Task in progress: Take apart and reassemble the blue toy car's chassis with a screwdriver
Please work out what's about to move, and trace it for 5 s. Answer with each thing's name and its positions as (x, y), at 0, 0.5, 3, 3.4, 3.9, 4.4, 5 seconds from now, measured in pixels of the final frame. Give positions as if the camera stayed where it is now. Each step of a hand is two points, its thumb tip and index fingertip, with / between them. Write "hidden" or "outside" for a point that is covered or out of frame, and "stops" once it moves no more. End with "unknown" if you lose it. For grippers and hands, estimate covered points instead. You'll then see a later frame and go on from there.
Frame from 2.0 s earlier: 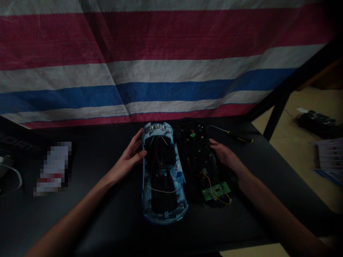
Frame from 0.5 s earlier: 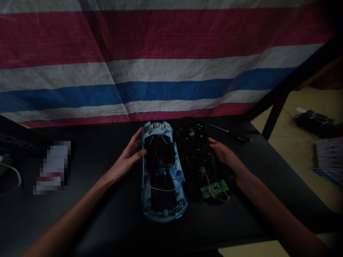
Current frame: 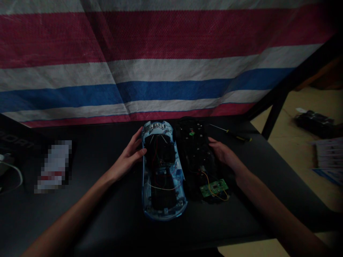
black toy car chassis: (199, 159) (198, 159) hidden (215, 154) (211, 162) (182, 157) (165, 172)
blue toy car body shell: (162, 169) (162, 169) (160, 171) (160, 173) (160, 172) (159, 175) (145, 177)

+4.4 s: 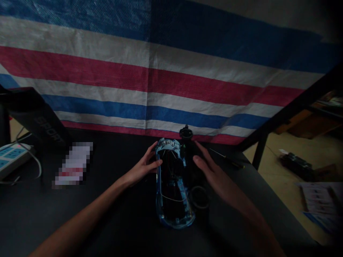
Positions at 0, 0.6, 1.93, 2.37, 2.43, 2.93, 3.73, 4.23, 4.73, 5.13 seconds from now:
black toy car chassis: (193, 170) (175, 183) (178, 175) stops
blue toy car body shell: (173, 183) (159, 183) (159, 177) (158, 179) (157, 181) (157, 180) hidden hidden hidden hidden
right hand: (194, 156)/(193, 143) (170, 165)/(177, 152) unknown

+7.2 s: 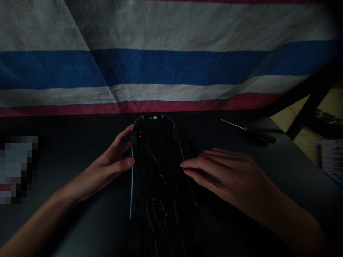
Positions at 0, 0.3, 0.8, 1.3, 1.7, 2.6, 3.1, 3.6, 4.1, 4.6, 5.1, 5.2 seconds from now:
black thick-handled screwdriver: (194, 153) (194, 153) (194, 153) (191, 150) (210, 158) (212, 161) (212, 159) (209, 159) (205, 151) (211, 155) stops
right hand: (190, 172)/(183, 171) (193, 169)/(186, 167) (196, 161)/(188, 158) (191, 150)/(188, 139) (206, 165)/(240, 152) (207, 162)/(205, 159) (209, 158)/(208, 157) (202, 161)/(196, 161) (195, 159)/(187, 157) (194, 166)/(197, 163) (196, 176)/(198, 174) (205, 178)/(197, 177)

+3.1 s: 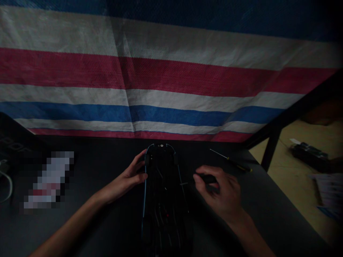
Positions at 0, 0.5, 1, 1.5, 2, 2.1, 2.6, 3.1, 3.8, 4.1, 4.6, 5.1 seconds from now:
blue toy car body shell: (145, 196) (146, 197) (146, 198) (148, 199) (148, 202) (147, 202) (147, 201) (146, 201) (147, 202) stops
black thick-handled screwdriver: (205, 181) (202, 182) (198, 178) (199, 185) (199, 187) (197, 186) (204, 183) (217, 167) (211, 182) (190, 185) (157, 187) (158, 184)
left hand: (146, 175)/(148, 151) (147, 175)/(148, 151) (147, 176)/(148, 151) (149, 177)/(148, 151) (150, 179)/(150, 152) (150, 179)/(149, 152) (149, 179)/(149, 152) (149, 178)/(149, 152) (148, 180)/(149, 153) stops
right hand: (198, 177)/(197, 175) (194, 178)/(190, 177) (189, 176)/(185, 174) (189, 180)/(191, 179) (190, 186)/(191, 186) (195, 188)/(190, 187) (191, 183)/(191, 180) (210, 166)/(211, 169) (205, 175)/(204, 175) (181, 184)/(180, 186) (152, 192)/(148, 192) (151, 185)/(148, 184)

